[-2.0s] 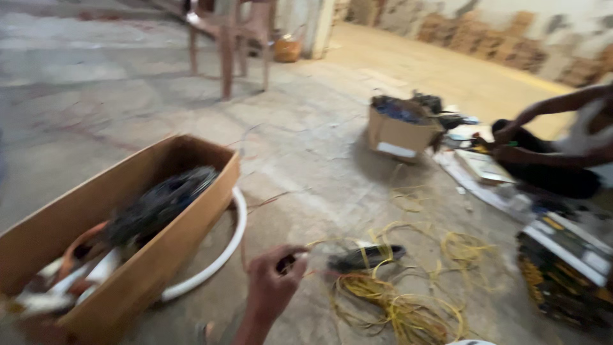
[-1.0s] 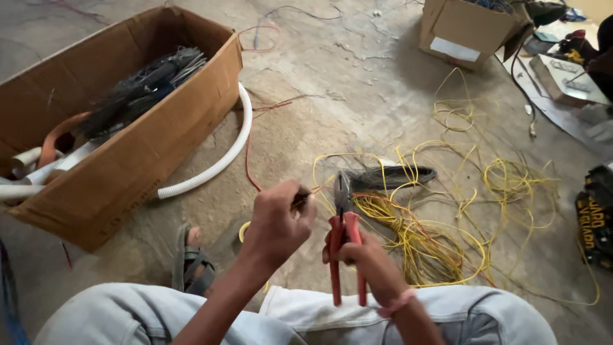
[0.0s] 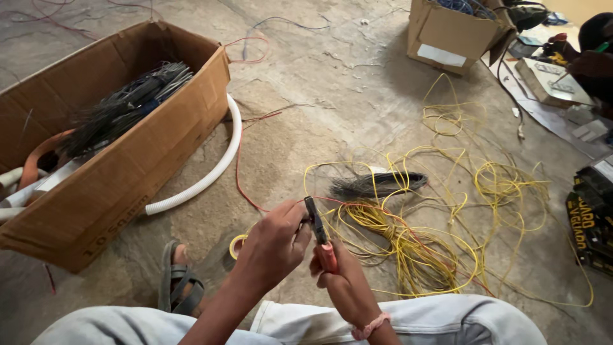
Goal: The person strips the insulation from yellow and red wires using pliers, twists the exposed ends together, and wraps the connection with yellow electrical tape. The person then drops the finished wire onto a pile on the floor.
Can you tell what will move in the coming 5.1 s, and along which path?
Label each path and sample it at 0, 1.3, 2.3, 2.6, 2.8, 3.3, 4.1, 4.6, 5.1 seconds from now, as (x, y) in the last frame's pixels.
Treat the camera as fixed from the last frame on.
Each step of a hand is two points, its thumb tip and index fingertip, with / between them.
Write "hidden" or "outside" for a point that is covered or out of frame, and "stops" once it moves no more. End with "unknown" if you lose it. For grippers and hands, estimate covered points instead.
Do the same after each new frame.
red-handled pliers: (324, 245) (317, 254) (324, 248) (355, 262) (341, 256) (315, 281) (348, 277) (334, 274) (321, 271)
long yellow wire: (312, 218) (313, 218) (308, 222) (321, 244) (312, 243) (265, 260) (270, 257) (238, 249) (270, 251)
left hand: (307, 228)/(307, 216) (301, 231)/(299, 225) (309, 220)/(311, 227) (318, 213)/(324, 237) (302, 208)/(313, 228) (304, 211)/(297, 215) (276, 267)/(269, 272) (256, 251)/(255, 268) (298, 263)/(273, 287)
right hand: (323, 277)/(316, 256) (322, 283)/(308, 259) (320, 283)/(322, 252) (355, 288)/(331, 248) (331, 274)/(314, 246) (314, 246)/(312, 247) (332, 258)/(332, 264) (321, 266)/(329, 276) (328, 256)/(340, 257)

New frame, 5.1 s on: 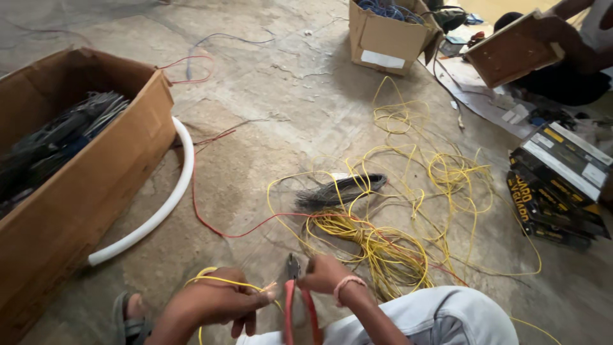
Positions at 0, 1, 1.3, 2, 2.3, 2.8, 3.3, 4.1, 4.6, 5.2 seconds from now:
red wire: (238, 236) (254, 230) (227, 201) (259, 211) (255, 190) (260, 215) (265, 240) (250, 245) (245, 215) (269, 260)
long yellow wire: (235, 283) (221, 218) (101, 201) (176, 218) (174, 218) (166, 213) (246, 256) (195, 222) (166, 218) (233, 267)
left hand: (267, 291)/(242, 322) (211, 216)/(208, 196) (147, 218)/(152, 203) (197, 219)/(204, 211) (208, 222)/(200, 200) (198, 212)/(201, 210) (255, 240)/(264, 235) (241, 227)/(232, 205) (180, 213)/(181, 208) (271, 242)/(260, 222)
right hand: (299, 274)/(311, 273) (298, 253)/(303, 256) (448, 220)/(445, 216) (329, 217)/(336, 224) (358, 212)/(358, 216) (334, 217)/(336, 219) (291, 237)/(292, 234) (295, 241)/(298, 241) (332, 223)/(330, 220) (293, 252)/(294, 247)

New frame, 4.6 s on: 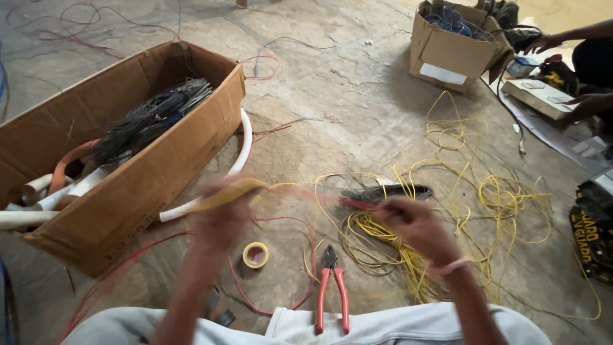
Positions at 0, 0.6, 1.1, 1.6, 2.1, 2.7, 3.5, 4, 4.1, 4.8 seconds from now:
red wire: (306, 194) (323, 234) (302, 193) (327, 231) (284, 189) (276, 174) (297, 182) (285, 197) (289, 202) (301, 247)
long yellow wire: (235, 192) (286, 241) (185, 210) (285, 261) (352, 199) (357, 185) (400, 194) (372, 225) (367, 233) (334, 219)
left hand: (246, 190)/(247, 186) (321, 226)/(313, 206) (227, 176)/(227, 177) (313, 226)/(318, 197) (262, 187)/(252, 191) (254, 178)/(247, 184) (224, 209)/(179, 200) (246, 181)/(262, 186) (261, 189)/(272, 193) (240, 289)/(261, 292)
right hand: (377, 220)/(375, 217) (338, 240)/(339, 235) (399, 217)/(397, 224) (348, 236)/(348, 232) (379, 219)/(379, 221) (394, 210)/(387, 209) (413, 199)/(410, 192) (399, 218)/(394, 208) (397, 225)/(392, 215) (341, 229)/(332, 222)

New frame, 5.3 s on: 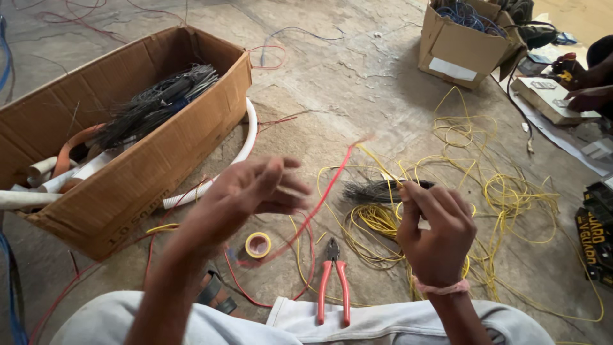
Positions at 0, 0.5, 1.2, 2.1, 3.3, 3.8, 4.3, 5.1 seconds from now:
red wire: (321, 201) (336, 204) (347, 227) (340, 222) (339, 224) (350, 239) (346, 237) (341, 227)
long yellow wire: (385, 170) (368, 173) (359, 220) (358, 222) (346, 223) (361, 237) (363, 235) (356, 216)
left hand: (277, 172)/(296, 173) (340, 220)/(343, 208) (345, 227)/(348, 230) (339, 230)/(337, 230) (336, 235)/(331, 231) (333, 247)/(343, 241) (351, 249)/(350, 242) (350, 233)/(337, 231)
right hand: (408, 194)/(405, 187) (401, 198)/(405, 194) (366, 221)/(363, 219) (351, 228)/(350, 217) (352, 233)/(349, 221) (361, 248)/(350, 246) (367, 231)/(367, 246) (363, 226)/(364, 220)

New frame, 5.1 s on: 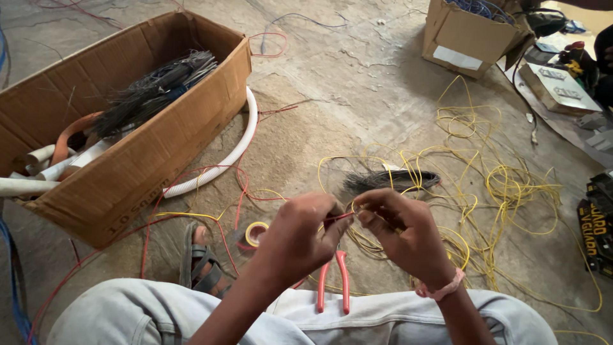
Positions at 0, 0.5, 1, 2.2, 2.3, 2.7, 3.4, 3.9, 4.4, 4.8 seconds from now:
red wire: (339, 218) (347, 213) (345, 215) (340, 223) (334, 224) (339, 231) (359, 210) (349, 230) (353, 221) (344, 244)
long yellow wire: (354, 206) (354, 208) (356, 213) (351, 209) (355, 211) (358, 211) (366, 210) (363, 215) (362, 213) (363, 219)
left hand: (348, 224)/(335, 221) (348, 213)/(348, 216) (341, 214)/(344, 210) (346, 232)/(337, 229) (343, 235)/(337, 235) (347, 211)/(353, 223) (352, 233)/(355, 222) (347, 211)/(359, 230) (350, 213)/(359, 232) (356, 226)/(359, 240)
right hand: (361, 216)/(362, 211) (362, 213)/(363, 212) (360, 214)/(352, 216) (357, 217)/(362, 225) (358, 216)/(364, 223) (360, 211)/(365, 219) (361, 207)/(364, 223) (366, 209)/(375, 225) (366, 211)/(376, 227) (364, 219)/(376, 231)

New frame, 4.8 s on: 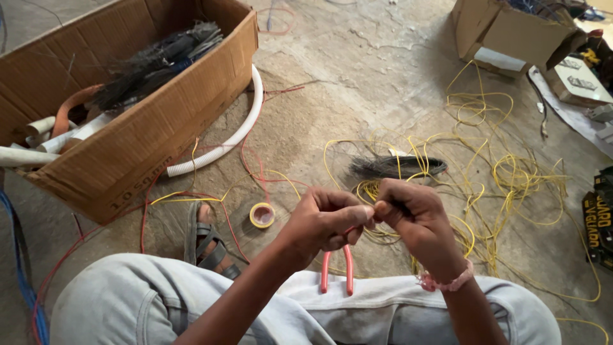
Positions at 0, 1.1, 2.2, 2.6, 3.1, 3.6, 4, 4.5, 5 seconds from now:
yellow electrical tape roll: (262, 215) (262, 215) (262, 215) (262, 215) (262, 215) (262, 215) (262, 215) (311, 228) (366, 197)
red wire: (352, 228) (345, 221) (355, 194) (361, 200) (366, 200) (330, 176) (307, 174) (310, 192) (323, 221)
long yellow wire: (374, 204) (370, 201) (367, 196) (369, 198) (371, 196) (358, 180) (331, 181) (322, 263) (331, 261)
left hand: (366, 211)/(369, 225) (354, 194)/(354, 222) (357, 200)/(350, 199) (346, 206)/(357, 198) (356, 233)/(361, 223) (333, 177)/(331, 176) (302, 171)/(299, 187) (311, 186)/(298, 197) (335, 185)/(347, 206)
right hand: (375, 204)/(387, 216) (368, 202)/(375, 208) (374, 194)/(365, 196) (367, 199)/(374, 195) (377, 196)/(373, 216) (389, 181)/(381, 188) (273, 244)/(262, 223) (318, 227)/(312, 227) (363, 210)/(360, 190)

